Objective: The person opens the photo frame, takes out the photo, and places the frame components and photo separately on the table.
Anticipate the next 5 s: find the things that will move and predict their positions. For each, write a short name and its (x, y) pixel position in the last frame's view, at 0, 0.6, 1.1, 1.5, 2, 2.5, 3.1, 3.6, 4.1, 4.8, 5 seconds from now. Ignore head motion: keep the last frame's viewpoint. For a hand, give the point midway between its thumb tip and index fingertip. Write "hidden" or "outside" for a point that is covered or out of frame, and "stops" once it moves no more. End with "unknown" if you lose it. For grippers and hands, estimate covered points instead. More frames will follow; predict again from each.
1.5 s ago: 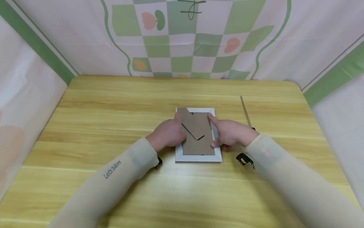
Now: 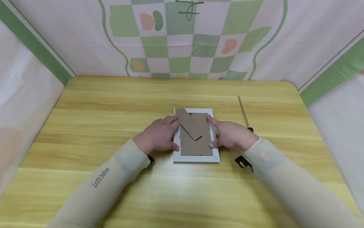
white photo frame with brown backing: (196, 135) (198, 136) (200, 139) (202, 138) (205, 138) (207, 139) (207, 137) (203, 136) stops
left hand: (187, 134) (190, 142) (193, 145) (192, 143) (194, 149) (198, 157) (197, 155) (194, 157) (191, 159) (186, 137) (185, 137)
right hand: (216, 129) (218, 129) (218, 130) (221, 127) (225, 124) (226, 122) (234, 143) (230, 138) (229, 134) stops

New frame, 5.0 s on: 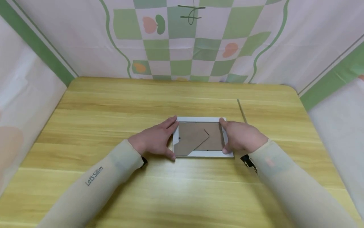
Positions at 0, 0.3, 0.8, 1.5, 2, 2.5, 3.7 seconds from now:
black and yellow screwdriver: (246, 120) (246, 120) (246, 120) (246, 120) (246, 120) (252, 131) (245, 123)
right hand: (229, 134) (229, 134) (229, 134) (232, 134) (261, 140) (265, 143) (270, 117)

